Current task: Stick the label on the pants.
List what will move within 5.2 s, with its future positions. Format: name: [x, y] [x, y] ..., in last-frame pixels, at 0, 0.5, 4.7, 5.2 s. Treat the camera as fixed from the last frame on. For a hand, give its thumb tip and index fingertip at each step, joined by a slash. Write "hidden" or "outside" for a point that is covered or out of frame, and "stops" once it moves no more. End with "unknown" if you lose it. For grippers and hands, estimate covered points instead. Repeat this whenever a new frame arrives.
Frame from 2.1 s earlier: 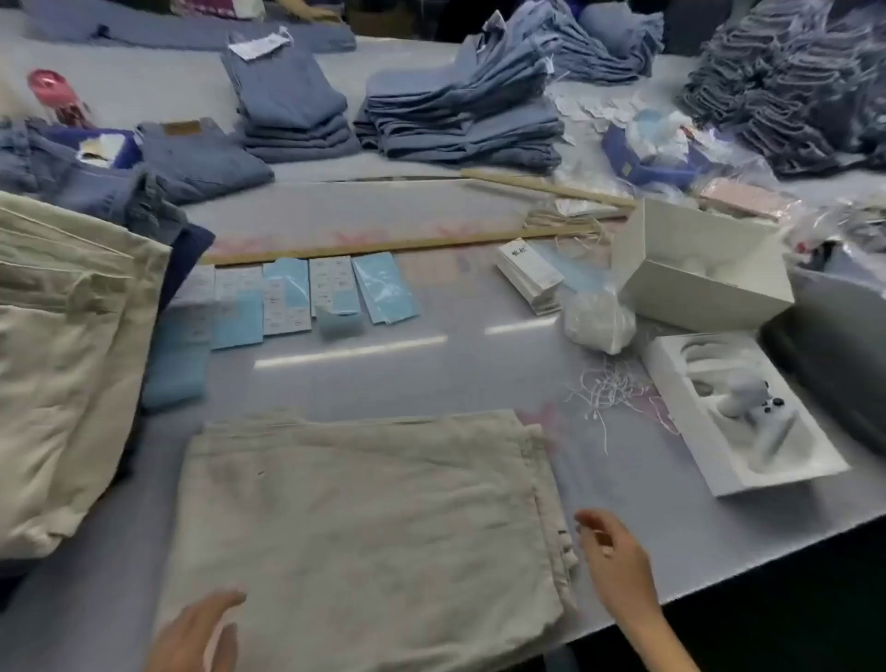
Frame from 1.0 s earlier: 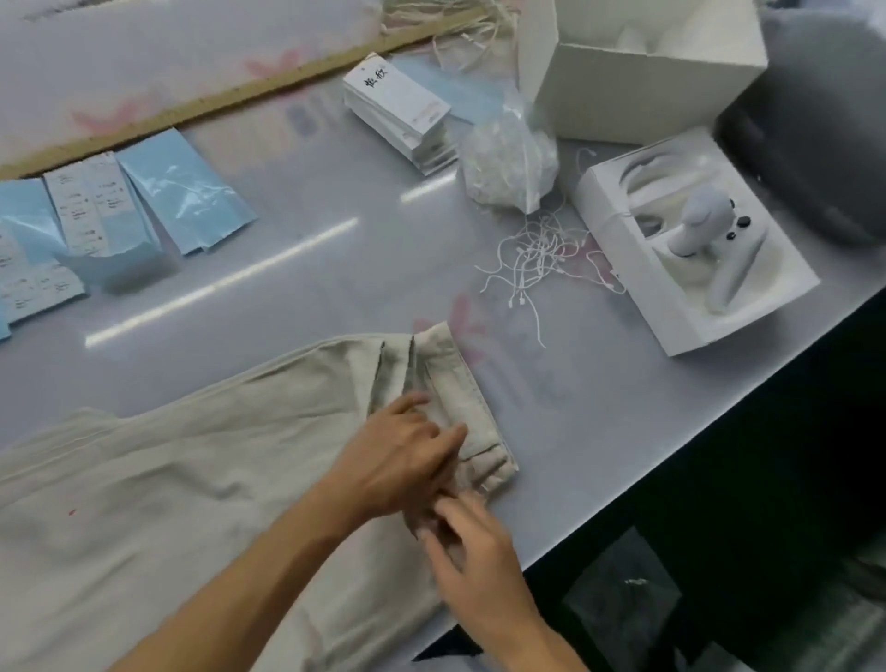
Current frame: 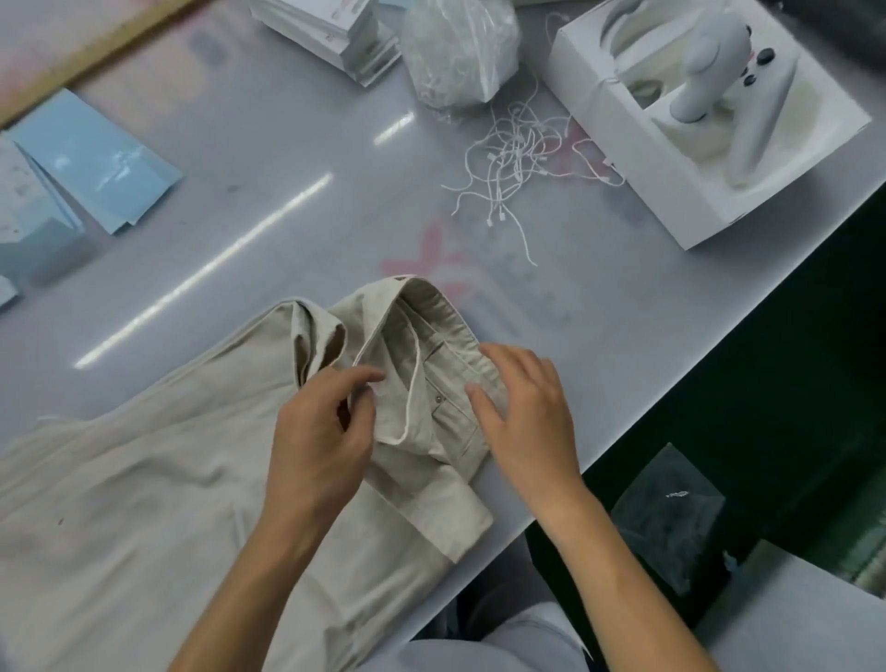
light beige pants: [221, 499] [227, 511] [111, 521] [111, 521]
long blue label backing strip: [97, 159] [97, 159] [97, 159] [73, 157]
left hand: [367, 391]/[386, 377] [341, 400]/[377, 364] outside [89, 212]/[91, 182]
right hand: [471, 384]/[477, 347] [449, 441]/[435, 412] outside [104, 159]/[82, 138]

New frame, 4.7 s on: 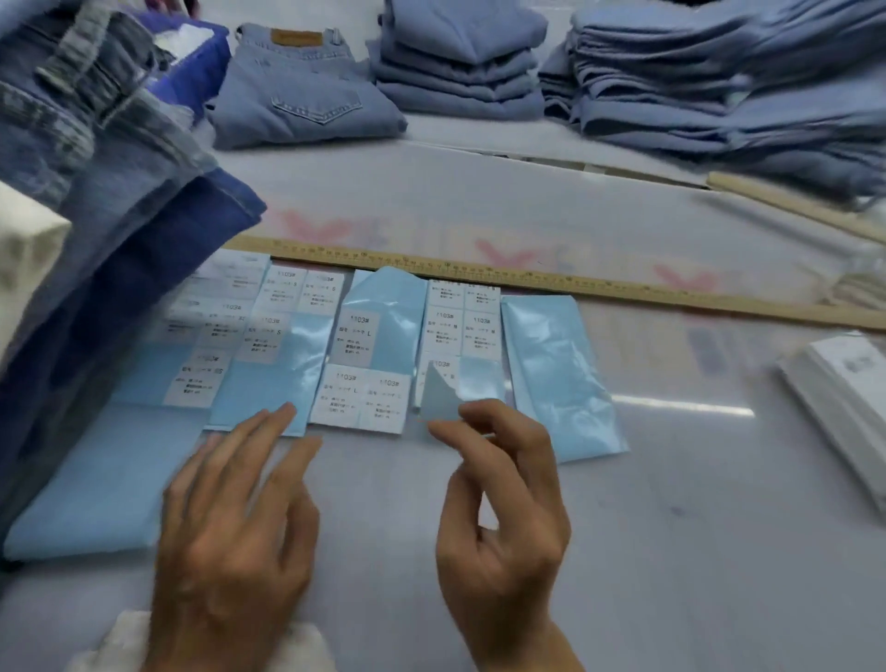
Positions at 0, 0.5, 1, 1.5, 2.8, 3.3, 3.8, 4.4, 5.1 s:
long blue label backing strip: [561, 374] [566, 369] hidden hidden [699, 598] stops
white XL size sticker: hidden hidden hidden [546, 457] [435, 257] [621, 482] outside outside outside
white brand hang tag: [858, 374] [858, 374] [858, 374] [858, 374] [858, 374] [858, 374] [858, 374] [876, 397] outside
left hand: [281, 473]/[295, 430] [566, 448]/[583, 417] unknown
right hand: [481, 445]/[446, 413] [594, 395]/[596, 368] unknown

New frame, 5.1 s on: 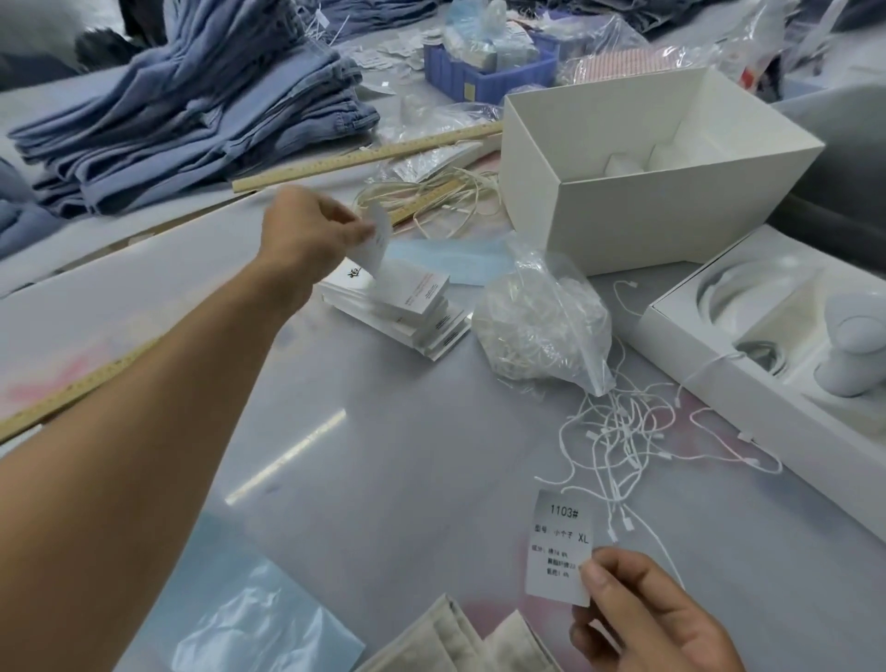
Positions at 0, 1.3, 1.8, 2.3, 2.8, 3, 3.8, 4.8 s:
white XL size sticker: [561, 546] outside outside outside outside outside outside outside
white brand hang tag: [371, 242] outside outside outside outside outside outside outside
white tag string: [651, 533] [651, 533] [651, 533] [651, 533] [667, 587] outside outside outside
left hand: [372, 226]/[364, 232] outside outside outside outside outside outside outside
right hand: [568, 577]/[576, 584] outside outside [713, 655]/[724, 620] [699, 666]/outside outside outside outside

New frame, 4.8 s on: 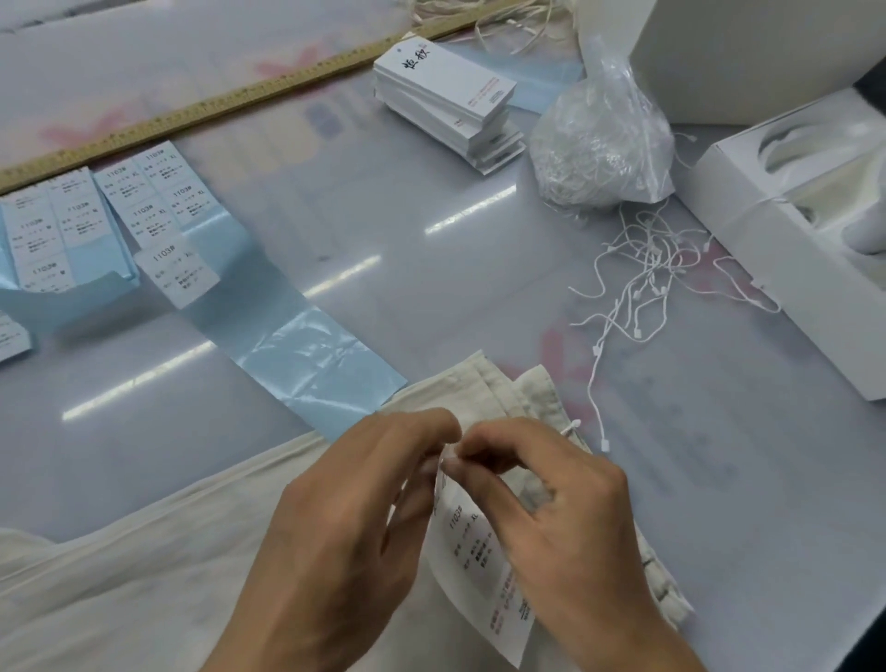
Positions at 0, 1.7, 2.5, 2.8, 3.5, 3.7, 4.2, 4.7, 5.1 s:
light beige pants: [221, 568] [419, 602] [335, 582] [320, 573] [313, 572] [311, 574] [307, 589] stops
white XL size sticker: [468, 538] hidden outside outside outside outside [732, 608] [761, 564] [788, 577]
white brand hang tag: [471, 547] hidden outside outside outside outside [708, 604] [745, 569] [775, 592]
white tag string: [450, 450] outside [687, 621] [663, 614] [635, 590] [627, 585] [611, 501] [615, 497] [763, 601]
left hand: [441, 463]/[463, 438] [471, 498]/[469, 492] [657, 588]/[619, 587] [597, 563]/[647, 553] [608, 565]/[656, 545] [609, 563]/[623, 567] [568, 448]/[535, 446] [586, 450]/[580, 439] [697, 513]/[724, 503]
right hand: [451, 461]/[460, 451] outside [662, 595]/[660, 602] [636, 577]/[632, 579] [635, 581]/[630, 590] [641, 584]/[628, 581] [723, 624]/[716, 560] [684, 580]/[662, 558] [781, 605]/[777, 580]

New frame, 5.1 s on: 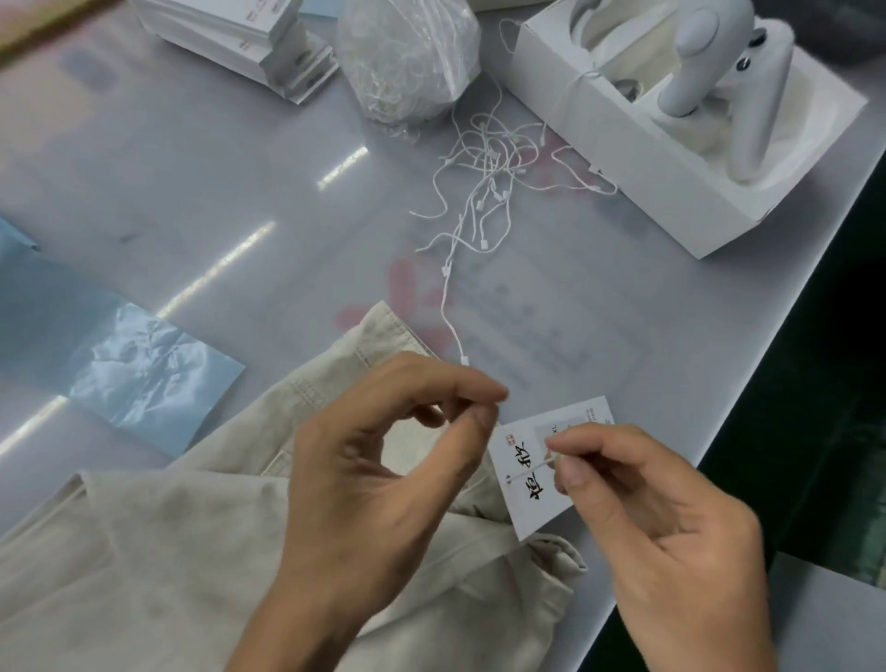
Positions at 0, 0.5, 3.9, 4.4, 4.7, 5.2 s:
white tag string: [533, 468] [542, 429] hidden hidden hidden hidden
left hand: [484, 406]/[495, 391] [513, 416]/[517, 376] unknown
right hand: [568, 465]/[561, 445] [572, 441]/[569, 410] unknown

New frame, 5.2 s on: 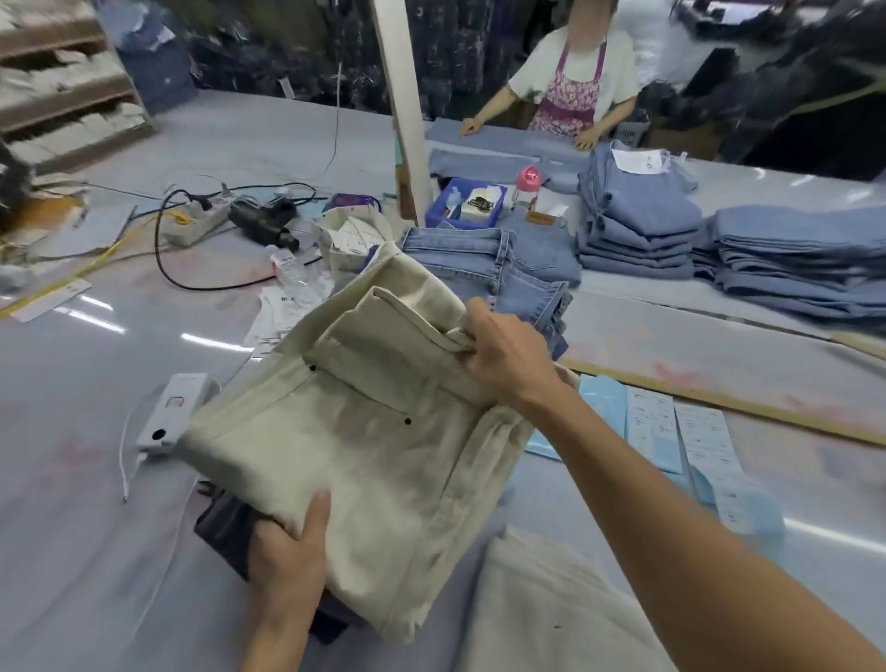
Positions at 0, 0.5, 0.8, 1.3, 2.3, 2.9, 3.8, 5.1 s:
khaki pants with dark rivets: [374, 436] outside outside outside outside outside outside outside
left hand: [325, 489]/[305, 511] outside/[586, 632] outside outside outside outside outside outside
right hand: [466, 348]/[474, 329] outside outside outside outside outside outside outside

